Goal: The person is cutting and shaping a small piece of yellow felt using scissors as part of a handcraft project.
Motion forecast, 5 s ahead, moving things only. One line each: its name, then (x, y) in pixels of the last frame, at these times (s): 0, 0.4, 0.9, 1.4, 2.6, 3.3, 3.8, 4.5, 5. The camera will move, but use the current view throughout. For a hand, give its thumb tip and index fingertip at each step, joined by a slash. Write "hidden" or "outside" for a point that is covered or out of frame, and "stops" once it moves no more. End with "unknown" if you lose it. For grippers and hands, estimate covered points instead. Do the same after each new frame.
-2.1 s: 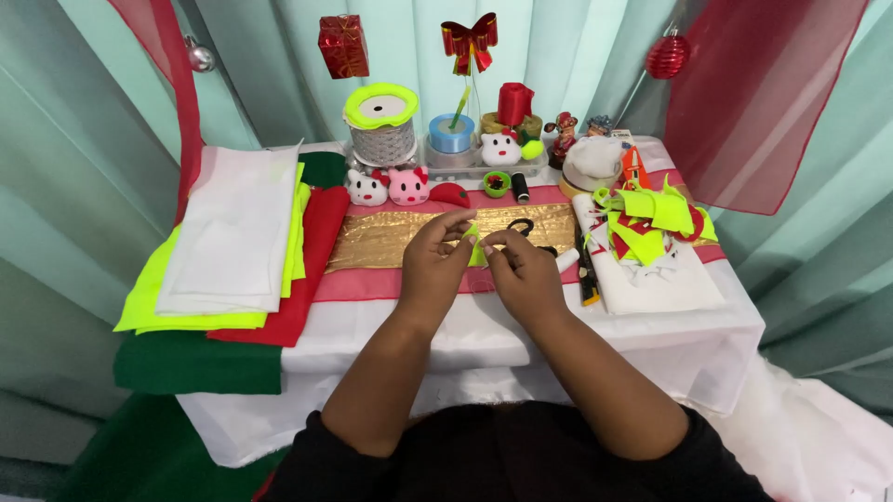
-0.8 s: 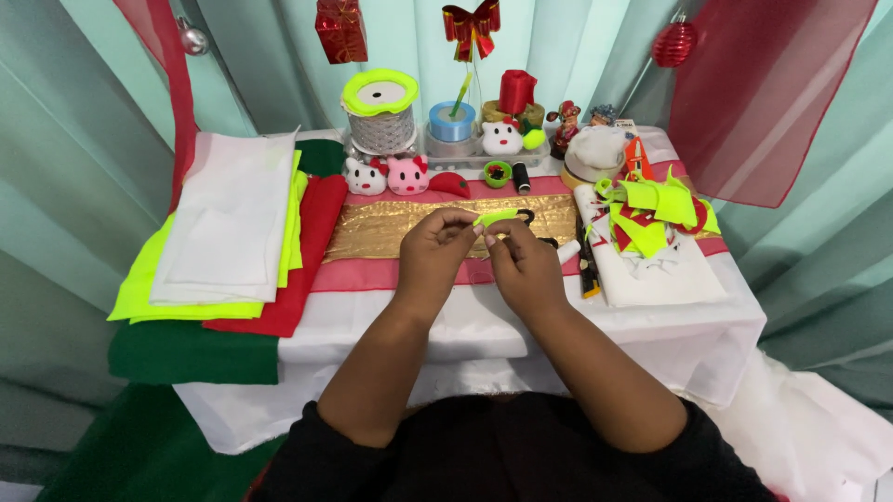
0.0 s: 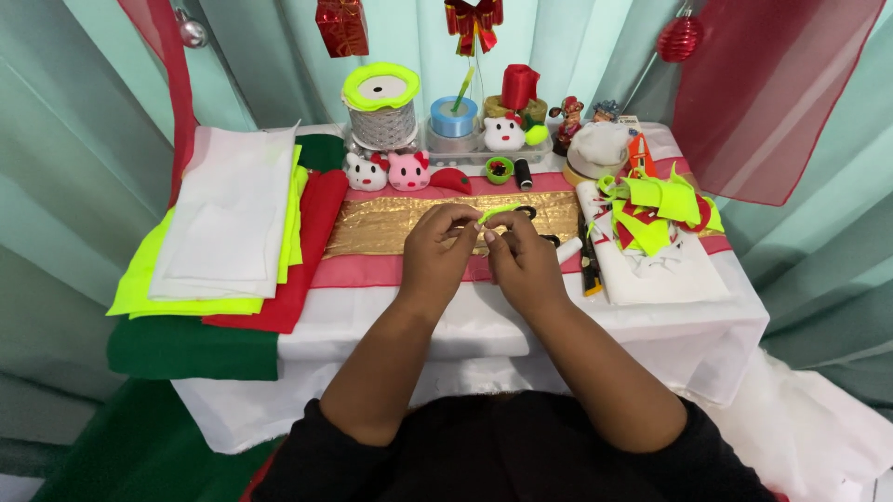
small neon yellow felt piece: (495, 212) (489, 211) (477, 225) (493, 231) (478, 253) (476, 251) (477, 250) (481, 257) (480, 258)
sewing needle with white thread: hidden hidden hidden hidden (565, 195) (691, 170) (705, 167) hidden hidden
left hand: (475, 223)/(476, 213) (477, 219)/(478, 208) (466, 217)/(468, 210) (477, 224)/(481, 218) (472, 232)/(481, 224) (471, 230)/(483, 221) (475, 231)/(483, 217) (478, 235)/(486, 218) (486, 237)/(490, 215)
right hand: (490, 233)/(487, 228) (489, 239)/(485, 224) (479, 251)/(481, 223) (484, 232)/(501, 207) (577, 196)/(571, 202) (705, 158)/(705, 165) (725, 151)/(723, 158) (559, 197)/(557, 197) (497, 236)/(496, 225)

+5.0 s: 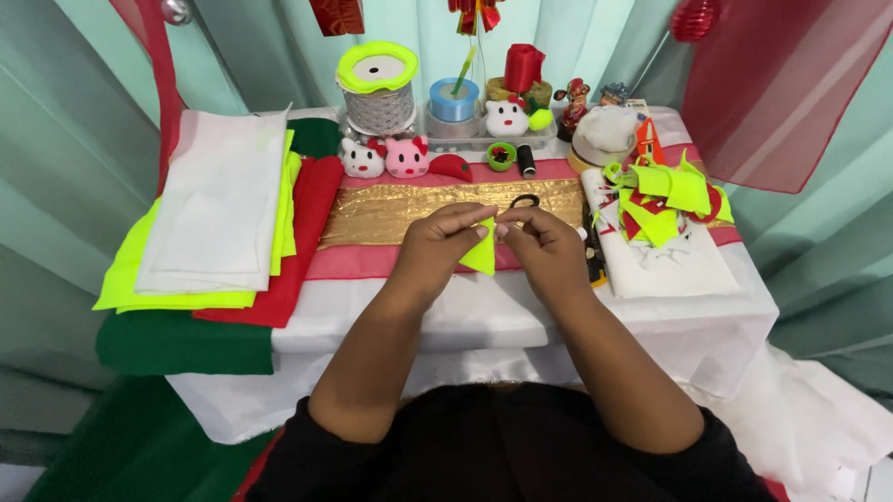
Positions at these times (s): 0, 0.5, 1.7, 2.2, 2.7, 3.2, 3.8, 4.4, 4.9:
sewing needle with white thread: hidden (507, 226) (497, 233) (490, 234) (490, 234) (488, 234) (493, 234) hidden hidden
left hand: (488, 229)/(491, 206) (490, 235)/(494, 209) (483, 223)/(488, 205) (477, 225)/(471, 200) (482, 228)/(476, 202) (481, 228)/(478, 207) (483, 228)/(488, 217) stops
right hand: (499, 228)/(497, 217) (522, 217)/(516, 215) (520, 220)/(502, 225) (502, 230)/(490, 226) (495, 234)/(487, 227) (495, 230)/(487, 226) (497, 233)/(490, 229) (504, 237)/(493, 231) (506, 246)/(503, 222)

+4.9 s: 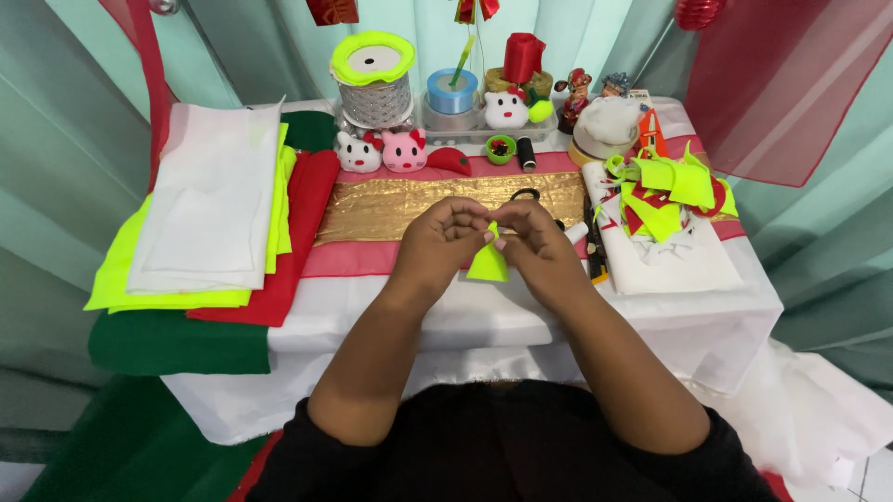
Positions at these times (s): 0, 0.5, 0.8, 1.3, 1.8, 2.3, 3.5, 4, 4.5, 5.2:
small neon yellow felt piece: (488, 259) (480, 254) (483, 243) (488, 221) (467, 227) (482, 221) (488, 243) stops
sewing needle with white thread: hidden hidden (640, 189) (550, 132) (570, 140) (618, 135) hidden hidden hidden hidden
left hand: (492, 237)/(485, 210) (481, 236)/(483, 214) (474, 232)/(489, 217) (498, 234)/(502, 208) (485, 227)/(497, 229) (474, 223)/(490, 226) (497, 252)/(479, 251) (497, 246)/(498, 224) (501, 247)/(497, 236) (494, 240)/(488, 208)
right hand: (504, 239)/(500, 215) (546, 201)/(545, 203) (650, 184)/(658, 180) (563, 124)/(563, 120) (585, 131)/(588, 128) (632, 123)/(637, 125) unknown

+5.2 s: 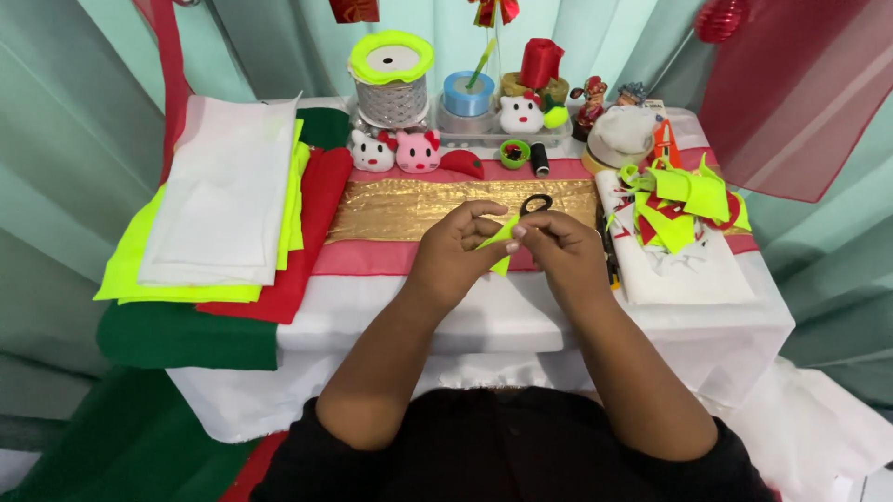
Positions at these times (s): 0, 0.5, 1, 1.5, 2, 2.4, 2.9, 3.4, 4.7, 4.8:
left hand: (508, 243)/(503, 211) (514, 253)/(522, 217) (501, 233)/(508, 218) (501, 237)/(510, 214) (495, 235)/(496, 205) (499, 239)/(499, 214) (497, 228)/(501, 216) (490, 226)/(502, 221) (498, 228)/(504, 223) (497, 229)/(504, 224)
right hand: (517, 228)/(517, 228) (526, 222)/(523, 223) (522, 228)/(524, 211) (518, 224)/(517, 221) (536, 228)/(522, 234) (524, 225)/(511, 219) (514, 239)/(508, 237) stops

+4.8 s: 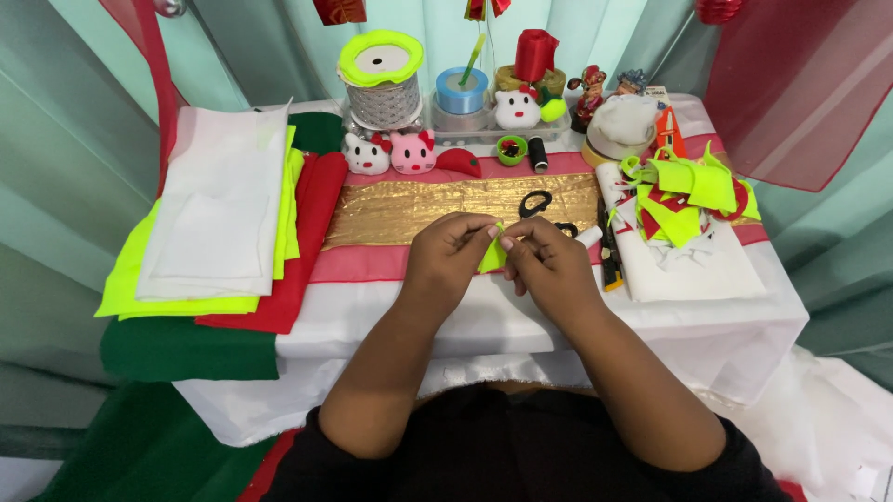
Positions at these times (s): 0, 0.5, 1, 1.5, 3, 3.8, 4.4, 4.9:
small neon yellow felt piece: (493, 252) (496, 253) (496, 253) (497, 251) (508, 278) (495, 179) (471, 183) (466, 182)
sewing needle with white thread: hidden hidden hidden hidden (521, 224) (613, 90) (613, 98) (633, 91)
left hand: (491, 229)/(498, 224) (496, 230)/(503, 224) (495, 231)/(505, 226) (495, 229)/(501, 222) (509, 247)/(506, 235) (490, 174)/(515, 172) (468, 179)/(482, 175) (463, 180)/(473, 178)
right hand: (507, 243)/(500, 243) (510, 241)/(502, 240) (510, 239)/(505, 239) (509, 240)/(502, 232) (522, 228)/(517, 229) (622, 83)/(627, 78) (626, 96)/(624, 97) (646, 94)/(641, 92)

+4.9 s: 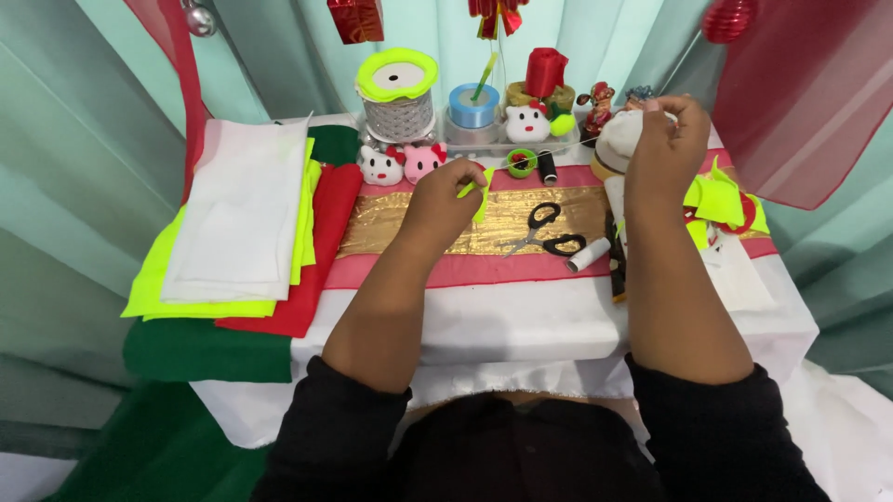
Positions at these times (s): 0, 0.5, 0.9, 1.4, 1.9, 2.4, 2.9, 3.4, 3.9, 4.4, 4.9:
small neon yellow felt piece: (479, 192) (471, 188) (482, 200) (459, 180) (463, 186) (465, 185) (468, 188) (472, 196) (471, 182) (471, 187) (469, 192)
sewing needle with white thread: (642, 106) (657, 107) (673, 102) (496, 173) (489, 181) (489, 181) (492, 180) (493, 181) (515, 166) (539, 150) (643, 109)
left hand: (476, 190)/(485, 189) (472, 196)/(483, 191) (463, 195)/(485, 188) (469, 158)/(469, 142) (475, 165)/(472, 142) (479, 169)/(475, 144) (482, 171)/(480, 150) (485, 174)/(482, 151) (487, 183)/(485, 154) (487, 193)/(484, 161) (482, 200)/(483, 169)
right hand: (655, 109)/(650, 107) (674, 104)/(669, 103) (684, 101)/(681, 102) (508, 175)/(498, 167) (501, 185)/(490, 176) (502, 184)/(489, 175) (502, 183)/(492, 177) (502, 181)/(492, 181) (496, 184)/(495, 165) (550, 148)/(554, 147) (654, 108)/(655, 116)

